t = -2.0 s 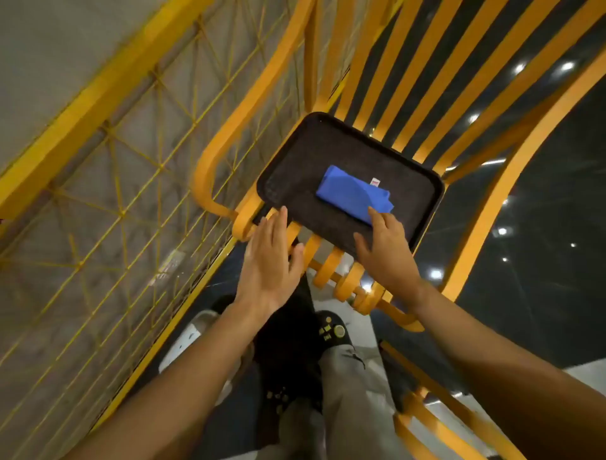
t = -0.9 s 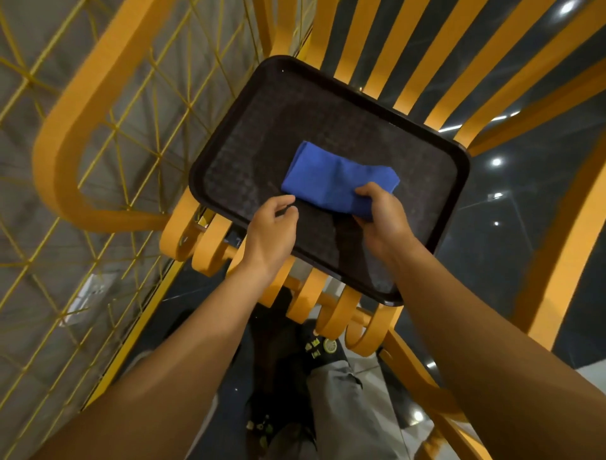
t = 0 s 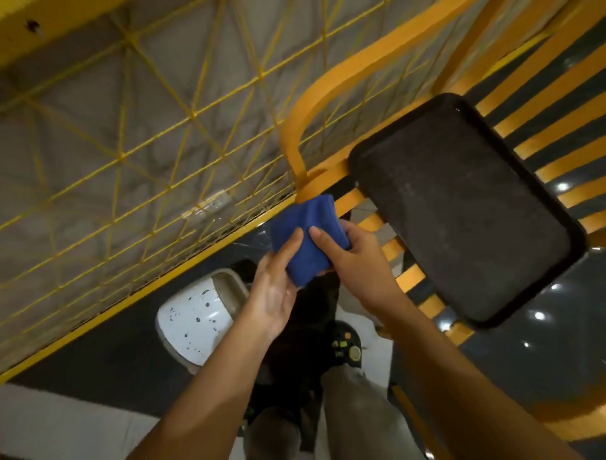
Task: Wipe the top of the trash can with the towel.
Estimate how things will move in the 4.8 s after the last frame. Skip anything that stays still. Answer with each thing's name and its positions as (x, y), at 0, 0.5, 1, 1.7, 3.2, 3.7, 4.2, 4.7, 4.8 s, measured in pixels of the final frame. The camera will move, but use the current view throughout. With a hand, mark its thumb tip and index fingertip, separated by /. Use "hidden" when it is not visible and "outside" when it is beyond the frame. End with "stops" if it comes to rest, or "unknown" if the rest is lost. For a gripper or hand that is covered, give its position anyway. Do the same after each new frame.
blue towel: (308, 237) (230, 303) (212, 359) outside (212, 295) (214, 301) (220, 298) (229, 299) (231, 309)
left hand: (306, 231)/(315, 225) (205, 304)/(216, 282) (184, 395)/(175, 373) outside (204, 330)/(175, 301) stops
right hand: (313, 226)/(314, 238) (222, 295)/(211, 286) (201, 363)/(212, 334) outside/(198, 455) (203, 308)/(196, 289) (209, 313)/(199, 298) (215, 311)/(206, 295) (223, 312)/(215, 295) (230, 327)/(220, 311)

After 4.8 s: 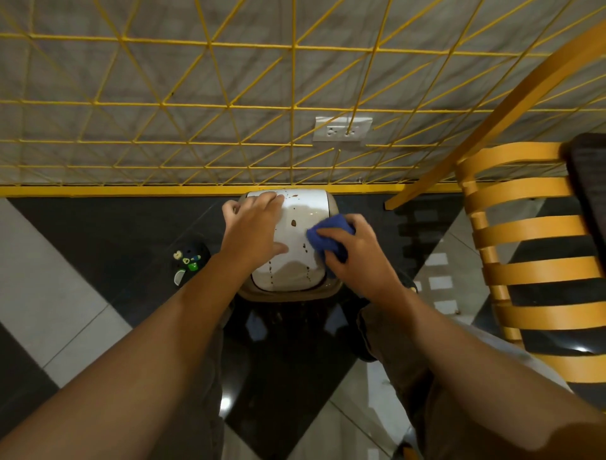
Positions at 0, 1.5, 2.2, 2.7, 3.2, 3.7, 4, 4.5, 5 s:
blue towel: (329, 236) (339, 262) (297, 264) (266, 266) (302, 224) (297, 226) (271, 204) (285, 189) (267, 188)
right hand: (324, 252)/(320, 229) (338, 258)/(341, 241) unknown

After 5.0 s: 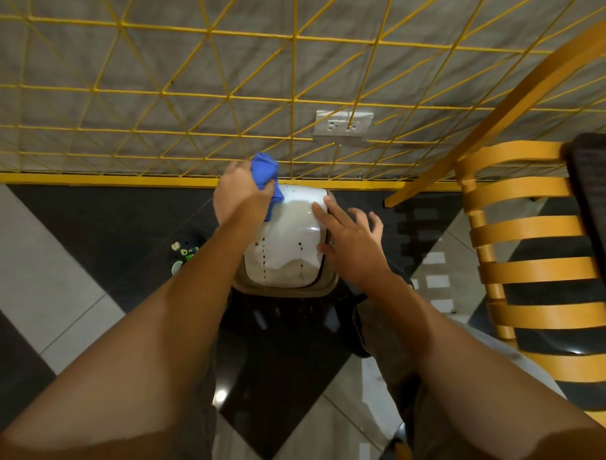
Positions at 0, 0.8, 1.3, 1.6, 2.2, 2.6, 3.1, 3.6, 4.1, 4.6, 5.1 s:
blue towel: (265, 180) (298, 181) (296, 194) (253, 209) (271, 231) (259, 234) (265, 256) (271, 253) (319, 247) (323, 227) (302, 271)
left hand: (271, 176)/(255, 168) (302, 179)/(286, 167) (299, 192)/(282, 178) (259, 207)/(242, 199) (278, 231)/(260, 217) (265, 236)/(248, 223) (270, 263)/(264, 247) (279, 242)/(260, 226) (316, 276)/(300, 228) (276, 208)/(292, 189) (263, 210)/(291, 188)
right hand: (321, 239)/(316, 200) (320, 243)/(319, 203) (321, 241)/(318, 202) (324, 239)/(318, 203) (325, 243)/(318, 202) (324, 243)/(319, 201) (324, 243)/(317, 202) (308, 227)/(316, 193) (297, 245)/(295, 232) (321, 240)/(322, 214) (303, 283)/(293, 257)

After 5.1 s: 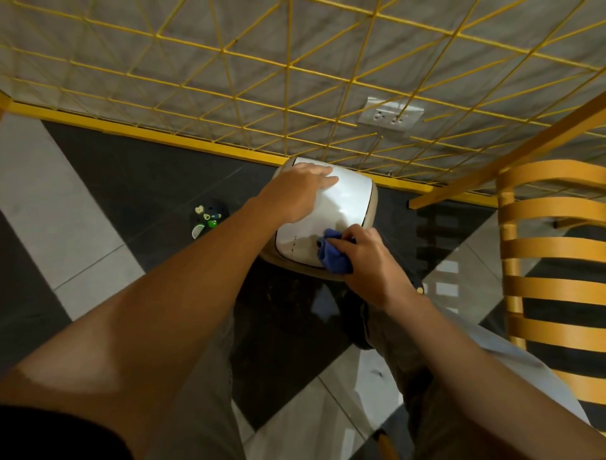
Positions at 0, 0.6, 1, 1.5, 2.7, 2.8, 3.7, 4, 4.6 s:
blue towel: (333, 251) (327, 266) (317, 271) (294, 269) (286, 266) (291, 270) (285, 262) (336, 269) (314, 243)
left hand: (306, 185)/(336, 169) (309, 187)/(336, 169) (310, 186)/(337, 170) (310, 186)/(337, 172) (319, 215)/(337, 175) (313, 227)/(335, 178) (307, 238)/(335, 175) (306, 241)/(334, 176) (313, 225)/(335, 175)
right hand: (333, 263)/(327, 237) (332, 275)/(321, 251) (326, 290)/(320, 264) (305, 279)/(296, 250) (299, 272)/(291, 247) (302, 287)/(296, 257) (279, 274)/(292, 261) (328, 277)/(345, 268) (306, 253)/(322, 237)

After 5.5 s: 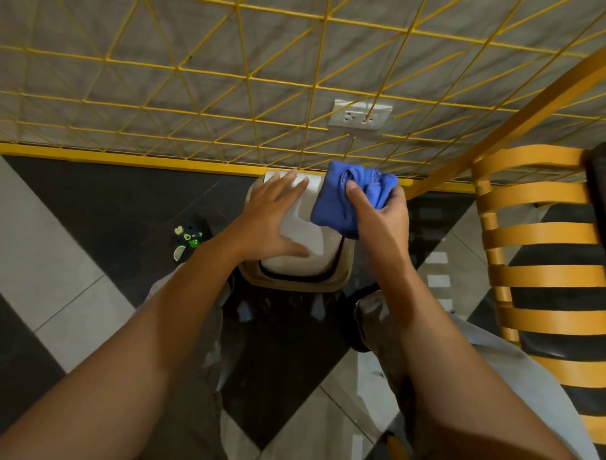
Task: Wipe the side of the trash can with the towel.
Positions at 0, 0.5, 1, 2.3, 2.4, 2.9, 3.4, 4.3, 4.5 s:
blue towel: (350, 196) (306, 201) (268, 194) (324, 163) (324, 160) (337, 167) (313, 164) (296, 162) (295, 157)
left hand: (311, 254)/(305, 177) (286, 185)/(327, 191) (253, 173)/(274, 176) (334, 160)/(323, 161) (334, 157)/(323, 154) (344, 162)/(325, 158) (316, 161)/(301, 160) (298, 159)/(286, 171) (294, 159)/(282, 168)
right hand: (349, 182)/(367, 179) (322, 185)/(316, 205) (307, 205)/(315, 182) (307, 260)/(312, 212) (307, 260)/(313, 213) (307, 234)/(315, 208) (303, 265)/(313, 209) (311, 259)/(315, 208) (310, 257)/(314, 208)

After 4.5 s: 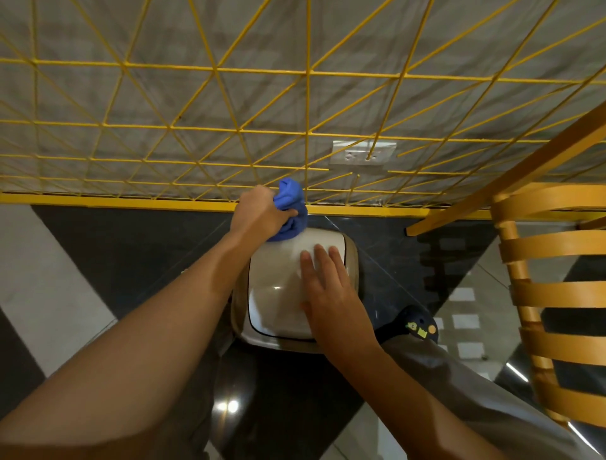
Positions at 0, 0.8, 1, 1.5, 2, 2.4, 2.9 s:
blue towel: (289, 209) (251, 217) (262, 230) (243, 255) (243, 259) (224, 263) (229, 298)
left hand: (289, 210)/(275, 222) (256, 208)/(244, 225) (262, 222)/(253, 238) (248, 249)/(237, 273) (245, 252)/(235, 278) (224, 248)/(225, 269) (222, 287)/(221, 299)

